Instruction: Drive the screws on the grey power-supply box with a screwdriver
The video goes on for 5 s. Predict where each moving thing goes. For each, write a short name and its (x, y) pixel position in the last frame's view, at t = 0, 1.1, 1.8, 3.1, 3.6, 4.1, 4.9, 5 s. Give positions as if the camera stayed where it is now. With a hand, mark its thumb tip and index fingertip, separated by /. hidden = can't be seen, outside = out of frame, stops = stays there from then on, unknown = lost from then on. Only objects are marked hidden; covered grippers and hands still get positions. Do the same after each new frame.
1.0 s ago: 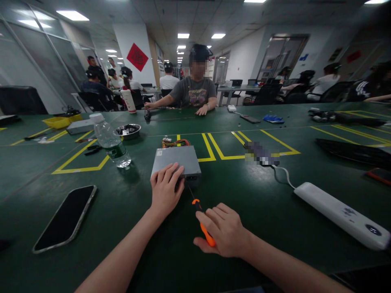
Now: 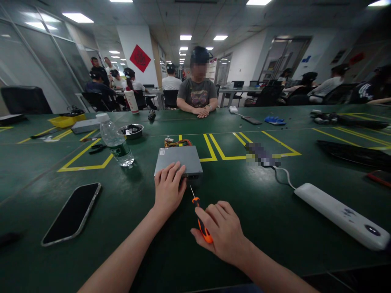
right hand: (196, 227)/(195, 213) (200, 220)/(199, 207) (201, 223)/(191, 215) (192, 224)/(197, 208) (193, 222)/(198, 209) (195, 223)/(197, 209) (195, 222)/(194, 209) (192, 223)/(197, 207)

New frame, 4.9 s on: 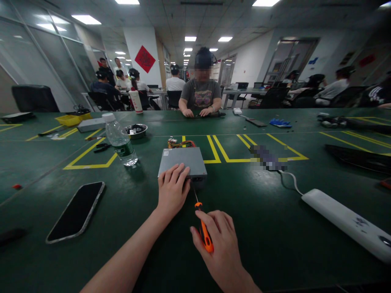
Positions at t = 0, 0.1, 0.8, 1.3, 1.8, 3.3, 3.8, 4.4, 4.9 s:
orange and black screwdriver: (200, 213) (201, 212) (202, 212) (202, 213) (218, 211) stops
right hand: (200, 226)/(198, 212) (196, 227)/(202, 210) (208, 226)/(198, 213) (207, 225)/(200, 214) (221, 222)/(217, 212) (215, 225)/(213, 216) (216, 224)/(214, 219) (215, 222)/(223, 211) (215, 222)/(220, 213)

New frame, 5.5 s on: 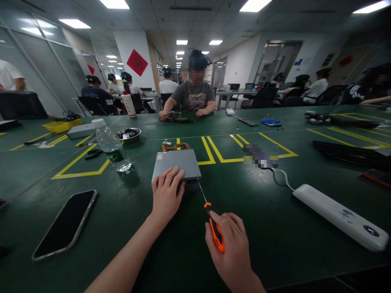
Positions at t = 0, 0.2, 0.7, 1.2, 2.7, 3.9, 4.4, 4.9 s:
orange and black screwdriver: (210, 214) (211, 214) (213, 212) (212, 213) (197, 214) stops
right hand: (212, 226)/(209, 215) (208, 226)/(208, 214) (208, 222)/(214, 209) (210, 222)/(214, 212) (200, 225)/(196, 216) (197, 226)/(199, 213) (198, 227)/(199, 216) (201, 226)/(197, 216)

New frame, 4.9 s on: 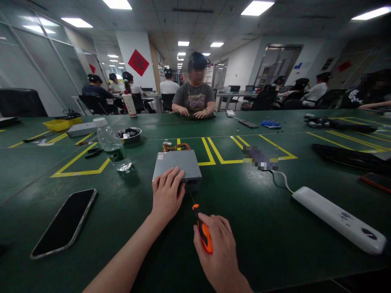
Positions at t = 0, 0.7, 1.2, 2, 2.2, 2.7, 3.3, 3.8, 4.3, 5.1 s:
right hand: (202, 227)/(197, 216) (195, 230)/(200, 212) (201, 226)/(203, 212) (199, 226)/(201, 213) (203, 226)/(199, 215) (203, 224)/(198, 215) (199, 223)/(204, 210) (201, 224)/(200, 215) (203, 223)/(202, 215) (195, 226)/(200, 213)

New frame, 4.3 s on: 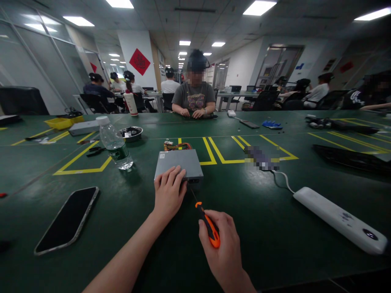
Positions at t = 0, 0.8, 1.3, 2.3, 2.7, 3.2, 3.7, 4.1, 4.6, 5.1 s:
orange and black screwdriver: (202, 212) (201, 213) (202, 212) (198, 214) (200, 215) (213, 214) stops
right hand: (205, 222)/(204, 214) (197, 225)/(202, 211) (203, 222)/(203, 212) (202, 225)/(195, 216) (205, 227)/(197, 216) (215, 224)/(211, 214) (215, 225)/(212, 212) (215, 225)/(211, 212) (214, 227)/(212, 216) (216, 225)/(215, 216)

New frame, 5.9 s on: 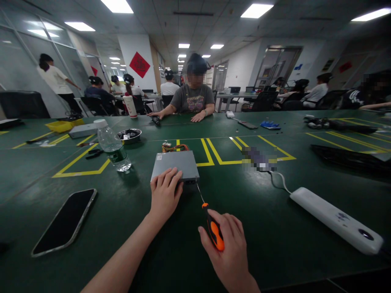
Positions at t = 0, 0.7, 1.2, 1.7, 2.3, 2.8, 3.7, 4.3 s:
orange and black screwdriver: (208, 213) (210, 213) (210, 213) (211, 213) (209, 213) (208, 213) (204, 217) (200, 216)
right hand: (207, 228)/(209, 213) (208, 225)/(213, 213) (207, 227)/(212, 212) (211, 224)/(215, 211) (211, 225)/(208, 214) (210, 225)/(206, 217) (206, 229)/(204, 219) (203, 225)/(200, 221)

